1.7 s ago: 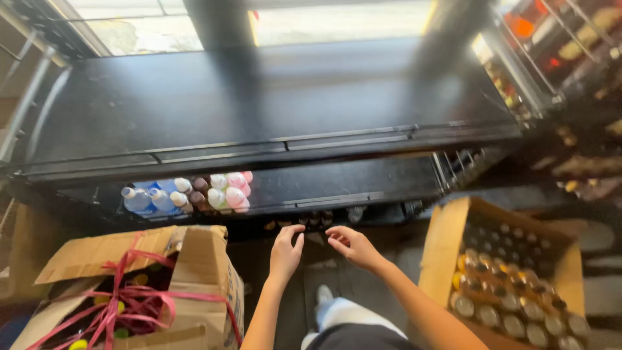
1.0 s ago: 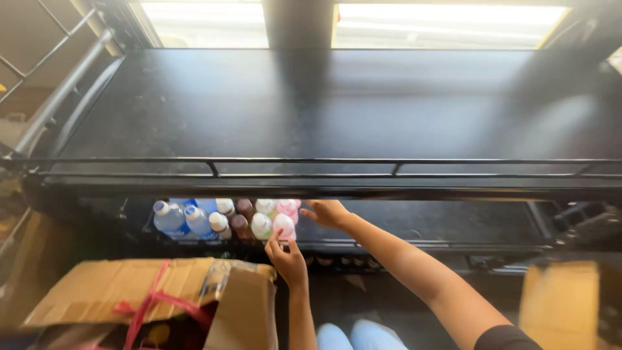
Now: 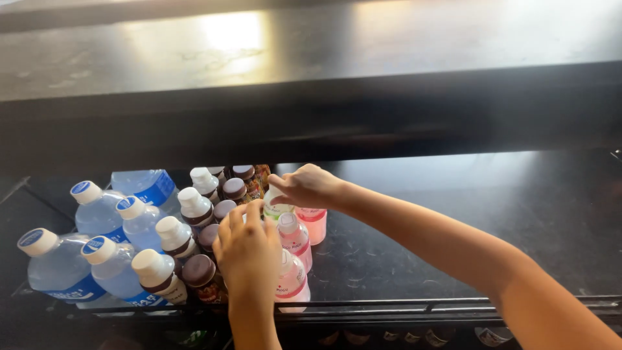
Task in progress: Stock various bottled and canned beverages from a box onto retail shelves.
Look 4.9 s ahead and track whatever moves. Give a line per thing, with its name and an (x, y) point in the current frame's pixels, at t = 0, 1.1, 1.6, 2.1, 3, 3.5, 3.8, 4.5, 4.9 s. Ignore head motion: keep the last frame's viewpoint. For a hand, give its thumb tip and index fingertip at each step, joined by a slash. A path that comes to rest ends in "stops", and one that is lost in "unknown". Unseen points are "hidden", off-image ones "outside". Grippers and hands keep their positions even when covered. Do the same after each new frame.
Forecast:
pink drink bottle: (312, 222) (454, 255) outside hidden outside outside outside stops
white drink bottle with green label: (277, 204) (392, 239) (549, 338) outside outside outside outside stops
pink drink bottle: (294, 238) (315, 199) (391, 238) (507, 174) outside outside outside stops
white drink bottle with green label: hidden (292, 233) hidden hidden hidden outside outside stops
left hand: (270, 220)/(257, 203) (299, 186)/(279, 196) (370, 245)/(344, 234) unknown
right hand: (272, 207)/(281, 185) (414, 250)/(410, 211) outside unknown

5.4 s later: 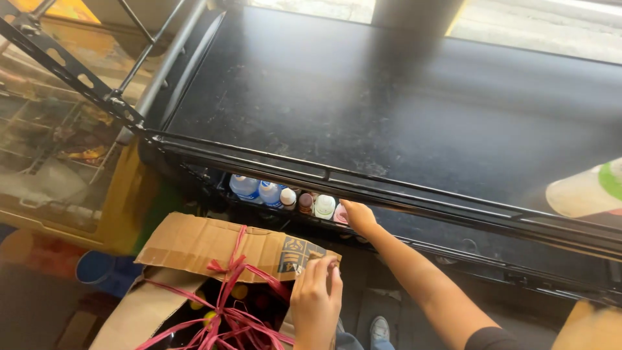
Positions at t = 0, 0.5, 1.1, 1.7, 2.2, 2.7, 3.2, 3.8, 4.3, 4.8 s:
pink drink bottle: (342, 214) (380, 251) (399, 280) outside outside outside outside outside outside outside
white drink bottle with green label: (325, 206) (338, 215) (354, 225) outside outside outside outside outside outside outside
left hand: (336, 269)/(333, 259) (332, 196)/(330, 193) (355, 225)/(356, 215) outside/(520, 344) outside outside outside outside outside outside
right hand: (341, 218)/(340, 202) (387, 253)/(395, 242) (412, 286)/(422, 279) outside outside outside outside outside outside outside

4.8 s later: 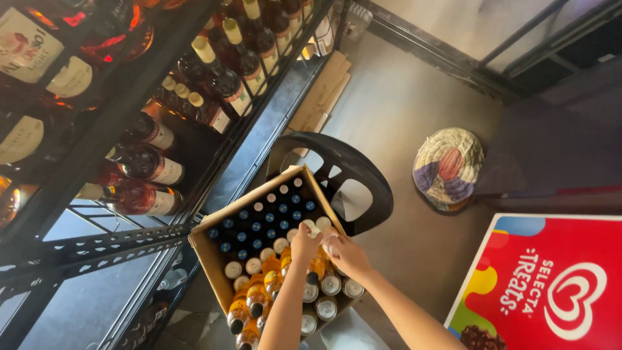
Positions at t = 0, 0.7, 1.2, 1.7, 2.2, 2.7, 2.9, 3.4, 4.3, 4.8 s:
white drink bottle with green label: (310, 229) (322, 219) (325, 223) (321, 218) (319, 221) (310, 231) (316, 221) (324, 218) (317, 216) (317, 216)
left hand: (322, 233)/(308, 230) (331, 215)/(317, 215) (330, 230)/(323, 215) (327, 229)/(320, 207) (327, 234)/(322, 219) (318, 245)/(311, 233) (324, 235)/(320, 222) (325, 232)/(326, 215) (251, 305)/(244, 295) outside
right hand: (328, 253)/(331, 246) (329, 255)/(331, 239) (333, 251)/(330, 236) (330, 254)/(332, 232) (332, 249)/(333, 234) (333, 252)/(333, 235) (333, 250)/(333, 234) (332, 251)/(336, 231) (246, 308)/(244, 296) outside

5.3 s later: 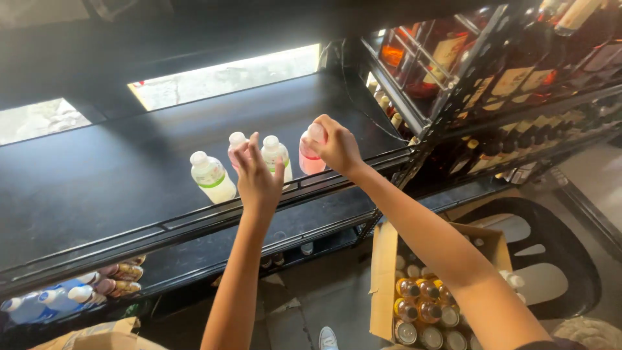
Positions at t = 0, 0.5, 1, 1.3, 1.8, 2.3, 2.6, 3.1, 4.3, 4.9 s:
pink drink bottle: (312, 153) (428, 197) (529, 287) (517, 289) (479, 287) (484, 283) (481, 281) (485, 280) hidden (479, 274)
white drink bottle with green label: (276, 158) (299, 160) (433, 240) (472, 267) (465, 275) (453, 280) (454, 278) (457, 280) (450, 269) (448, 270)
white drink bottle with green label: (511, 281) (511, 281) (511, 281) (511, 281) (511, 281) (511, 281) (511, 281) (511, 281) (481, 262) (491, 274)
left hand: (280, 159)/(259, 138) (309, 158)/(291, 144) (437, 245)/(433, 219) (489, 272)/(483, 252) (476, 287)/(478, 273) (464, 292)/(466, 277) (466, 294)/(467, 276) (465, 296)/(464, 272) (487, 287)/(489, 274) (481, 286)/(485, 272)
right hand: (305, 140)/(317, 129) (443, 187)/(451, 172) (538, 289)/(548, 279) (520, 293)/(530, 285) (480, 293)/(483, 285) (488, 294)/(492, 280) (479, 288)/(487, 275) (483, 287)/(491, 269) (472, 255)/(481, 247) (491, 293)/(500, 283)

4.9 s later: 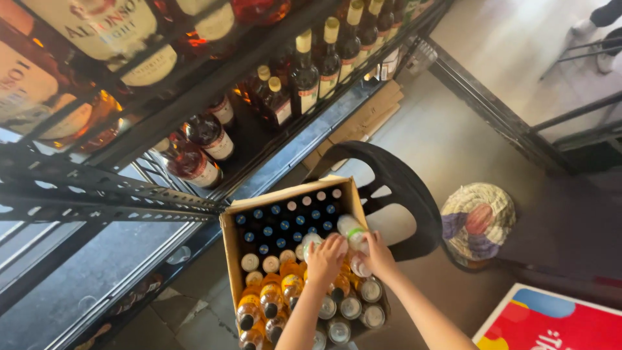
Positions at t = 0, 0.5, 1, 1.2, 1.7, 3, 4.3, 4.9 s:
pink drink bottle: (337, 244) (339, 248) (342, 248) (342, 248) (346, 248) (343, 249) (330, 265) (330, 265)
white drink bottle with green label: (312, 245) (310, 248) (316, 248) (317, 250) (322, 252) (323, 250) (304, 268) (304, 268)
left hand: (343, 255)/(343, 237) (343, 259)/(336, 238) (321, 264)/(308, 240) (318, 266)/(304, 250) (344, 270)/(329, 246) (330, 262)/(322, 236) outside outside
right hand: (358, 252)/(364, 238) (357, 254)/(363, 241) (362, 252)/(371, 234) (364, 250)/(371, 235) (354, 260)/(358, 245) (341, 258)/(343, 239) outside outside

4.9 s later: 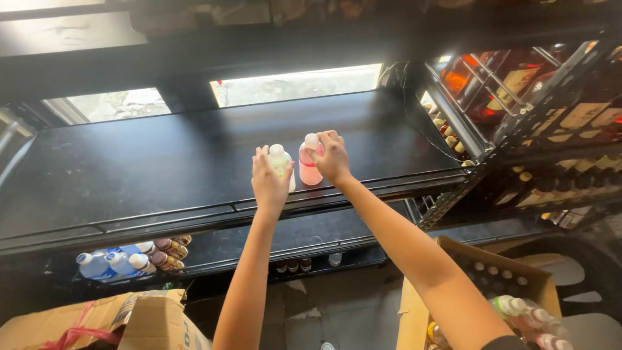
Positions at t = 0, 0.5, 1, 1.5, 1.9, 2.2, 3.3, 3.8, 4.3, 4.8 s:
white drink bottle with green label: (507, 306) (507, 306) (507, 306) (507, 306) (507, 306) (507, 306) (521, 320) (490, 296) (490, 296) hidden
pink drink bottle: (311, 161) (419, 177) (583, 334) (518, 300) (472, 309) (484, 313) (519, 308) (519, 308) hidden hidden
white drink bottle with green label: (281, 167) (289, 169) (470, 285) (468, 296) (451, 301) (459, 308) (460, 315) (443, 285) stops
left hand: (291, 163)/(264, 147) (285, 168)/(269, 153) (481, 282)/(480, 256) (492, 303)/(480, 287) (473, 304)/(460, 292) (480, 311)/(469, 295) (488, 329)/(484, 302) (500, 331)/(497, 325) (357, 348)/(359, 338) outside
right hand: (307, 151)/(315, 138) (428, 171)/(444, 158) (594, 337)/(609, 333) (512, 306)/(523, 301) (466, 321)/(470, 303) (477, 328)/(478, 309) (529, 329)/(535, 316) (514, 339)/(509, 333) (379, 324)/(372, 318) (250, 349)/(245, 344)

